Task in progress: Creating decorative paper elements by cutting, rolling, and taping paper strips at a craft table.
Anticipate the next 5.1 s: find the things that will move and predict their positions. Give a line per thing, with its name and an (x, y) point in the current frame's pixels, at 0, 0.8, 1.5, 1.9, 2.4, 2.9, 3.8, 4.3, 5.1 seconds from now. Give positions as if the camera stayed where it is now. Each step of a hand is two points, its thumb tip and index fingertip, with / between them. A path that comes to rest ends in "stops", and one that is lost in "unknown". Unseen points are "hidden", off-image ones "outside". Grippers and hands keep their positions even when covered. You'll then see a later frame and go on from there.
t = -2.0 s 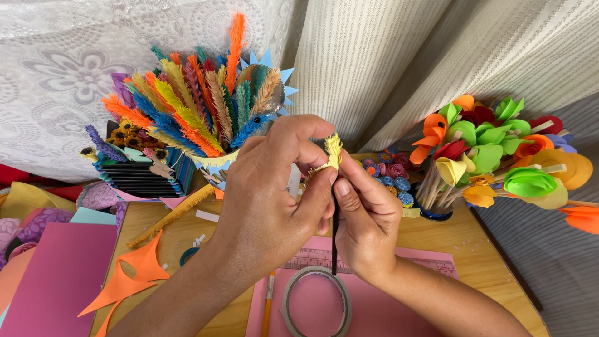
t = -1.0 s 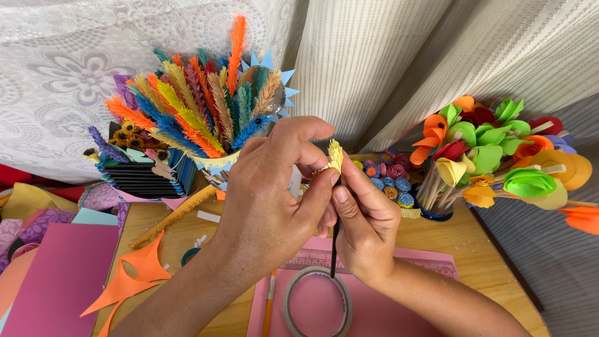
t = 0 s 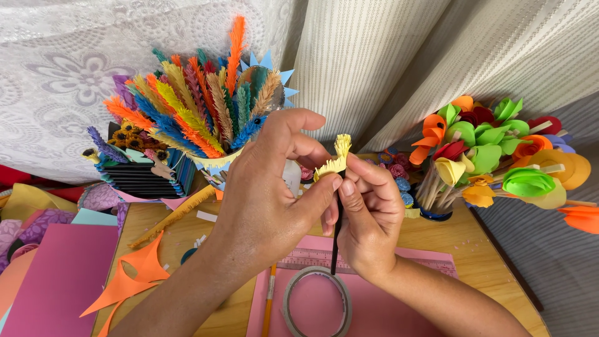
left hand: (329, 178)/(318, 128) (325, 170)/(314, 124) (325, 171)/(314, 125) (326, 170)/(313, 123) (328, 171)/(314, 127) (333, 170)/(319, 131) (333, 171)/(318, 128) (333, 170)/(316, 129) (347, 179)/(314, 124)
right hand: (347, 189)/(351, 161) (343, 196)/(355, 163) (343, 190)/(345, 162) (333, 198)/(347, 165) (339, 198)/(350, 164) (340, 196)/(351, 163) (343, 198)/(349, 164) (338, 202)/(345, 160) (353, 200)/(342, 159)

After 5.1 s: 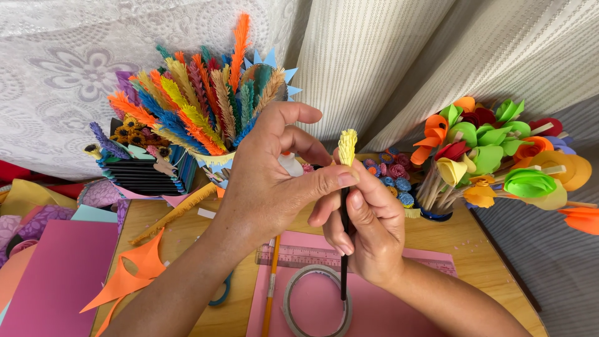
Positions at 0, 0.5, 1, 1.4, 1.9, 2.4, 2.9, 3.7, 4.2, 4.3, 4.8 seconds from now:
black stick with yellow fringed tip: (345, 213) (349, 216) (348, 200) (354, 180) (358, 183) (369, 167) (320, 260) (315, 176) (332, 158) (343, 153) (373, 144)
white glue bottle with orange cap: (290, 168) (290, 168) (290, 168) (290, 168) (290, 168) (290, 168) (290, 168) (277, 179) (304, 172) (316, 172) (342, 169)
left hand: (351, 176)/(319, 121) (345, 186)/(325, 125) (321, 158)/(320, 144) (350, 225)/(337, 220) (320, 214)/(321, 225) (273, 204)/(288, 213) (168, 200)/(181, 210) (269, 203)/(263, 157) (270, 181)/(273, 169) (273, 192)/(271, 184) (282, 185)/(291, 196)
right hand: (356, 198)/(346, 157) (356, 198)/(338, 139) (358, 180)/(350, 128) (363, 165)/(363, 121) (378, 154)/(355, 137) (383, 137)/(363, 127) (294, 284)/(273, 280) (284, 190)/(289, 159) (311, 178)/(316, 160) (323, 176)/(326, 158) (347, 173)/(352, 160)

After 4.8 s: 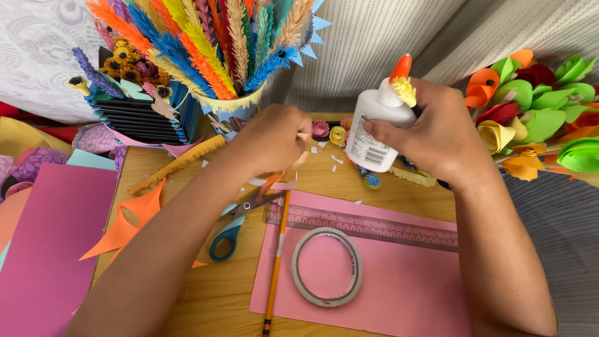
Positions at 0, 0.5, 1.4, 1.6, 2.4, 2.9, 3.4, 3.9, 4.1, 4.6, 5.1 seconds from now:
black stick with yellow fringed tip: (408, 95) (398, 102) (389, 138) (389, 137) (415, 162) (416, 174) (420, 175) (437, 188) (441, 182) stops
white glue bottle with orange cap: (379, 120) (364, 129) (313, 140) stops
yellow fringed paper strip: (413, 176) (413, 176) (413, 176) (413, 176) (413, 176) (406, 186) (398, 197) (391, 207) (387, 170) (389, 159) (384, 165)
tan fringed paper strip: (301, 157) (341, 217) (341, 217) (341, 217) (345, 218) (275, 171) (243, 179) (210, 188) stops
left hand: (295, 139)/(304, 152) (353, 170)/(354, 114) (310, 160)/(319, 123) (314, 150)/(321, 112) (316, 205)/(324, 200) (214, 162)/(232, 172) (248, 169)/(279, 178) (386, 190)/(381, 167) (382, 159)/(382, 159) (382, 138)/(377, 143) (382, 166)/(380, 165)
right hand: (372, 128)/(380, 114) (351, 138)/(354, 125) (375, 155)/(371, 156) (375, 154)/(368, 156) (395, 168)/(402, 166) (388, 179)/(388, 163) (396, 174)/(387, 162) (385, 203)/(378, 162) (386, 197)/(387, 152) (398, 187)/(393, 176) (394, 186)/(396, 189)

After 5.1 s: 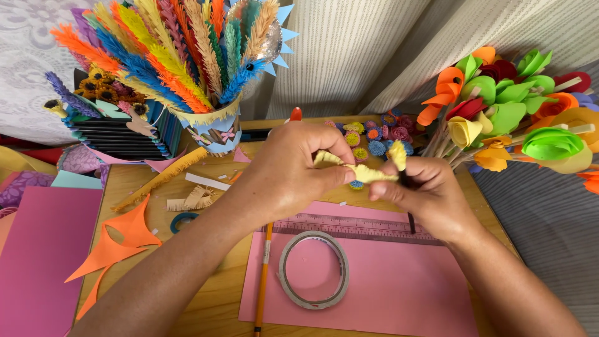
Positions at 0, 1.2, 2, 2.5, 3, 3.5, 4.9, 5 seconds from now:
black stick with yellow fringed tip: (405, 185) (381, 213) (394, 239) (406, 263) stops
roll of white tape: (314, 270) (314, 270) (314, 271) (314, 219) (325, 196) (324, 201) (318, 224) (317, 226)
yellow fringed paper strip: (358, 170) (331, 237) (340, 251) (351, 243) stops
left hand: (354, 172)/(352, 171) (264, 172)/(283, 173) (298, 248)/(296, 231) (286, 207)/(276, 206) (296, 211)/(283, 170) (298, 225)/(309, 204) (321, 247)/(321, 244) (282, 216)/(281, 211)
right hand: (371, 190)/(374, 193) (354, 194)/(345, 156) (358, 228)/(329, 230) (349, 224)/(336, 187) (358, 192)/(357, 160) (354, 186)/(345, 165) (315, 262)/(315, 199) (316, 260)/(317, 201)

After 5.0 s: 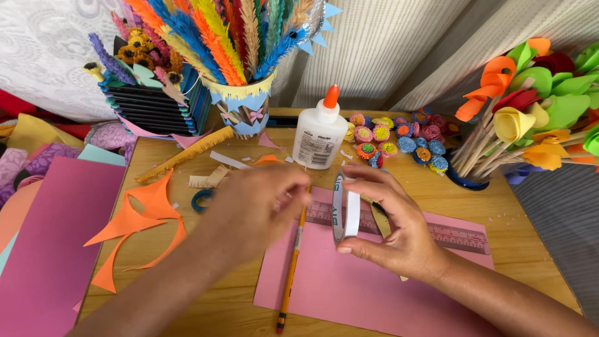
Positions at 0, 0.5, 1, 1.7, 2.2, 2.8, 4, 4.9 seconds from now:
roll of white tape: (345, 208) (348, 210) (349, 208) (345, 222) (347, 219) stops
teal-handled scissors: (205, 201) (242, 207) (233, 209) (280, 219) (310, 207) (313, 207) (263, 198) (222, 206)
left hand: (307, 197)/(305, 193) (214, 218)/(222, 214) (198, 235)/(200, 218) (227, 244)/(266, 204) (253, 216)/(269, 219) (270, 223)/(280, 213) (219, 225)/(230, 196) (343, 185)/(351, 178)
right hand: (339, 247)/(346, 184) (346, 239)/(357, 183) (347, 240)/(354, 187) (343, 260)/(346, 204) (345, 259)/(350, 200) (345, 258)/(348, 200) (347, 251)/(355, 191) (348, 258)/(353, 171)

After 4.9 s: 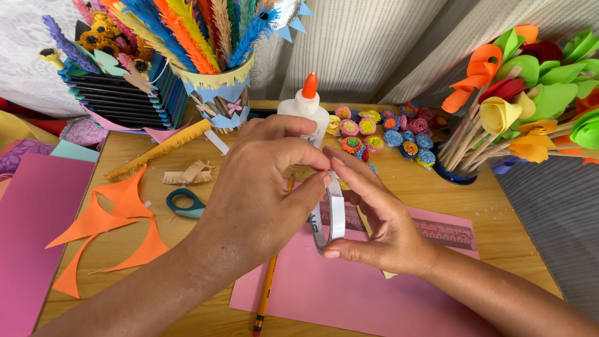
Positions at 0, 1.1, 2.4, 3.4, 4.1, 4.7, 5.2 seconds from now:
black stick with yellow fringed tip: hidden hidden (421, 229) (400, 237) (419, 246) stops
roll of white tape: (328, 213) (289, 223) stops
yellow fringed paper strip: (367, 225) (367, 225) (367, 225) (367, 225) (348, 228) (338, 225) (323, 204)
left hand: (320, 177)/(329, 169) (264, 194)/(286, 151) (296, 206)/(313, 177) (302, 206)/(315, 176) (300, 208)/(315, 179) (301, 212)/(316, 185) (315, 205)/(316, 146)
right hand: (328, 254)/(333, 162) (318, 259)/(302, 185) (383, 196)/(373, 179) (373, 226)/(379, 226) (350, 218)/(333, 187) (341, 211)/(334, 213) (339, 227)/(335, 222)

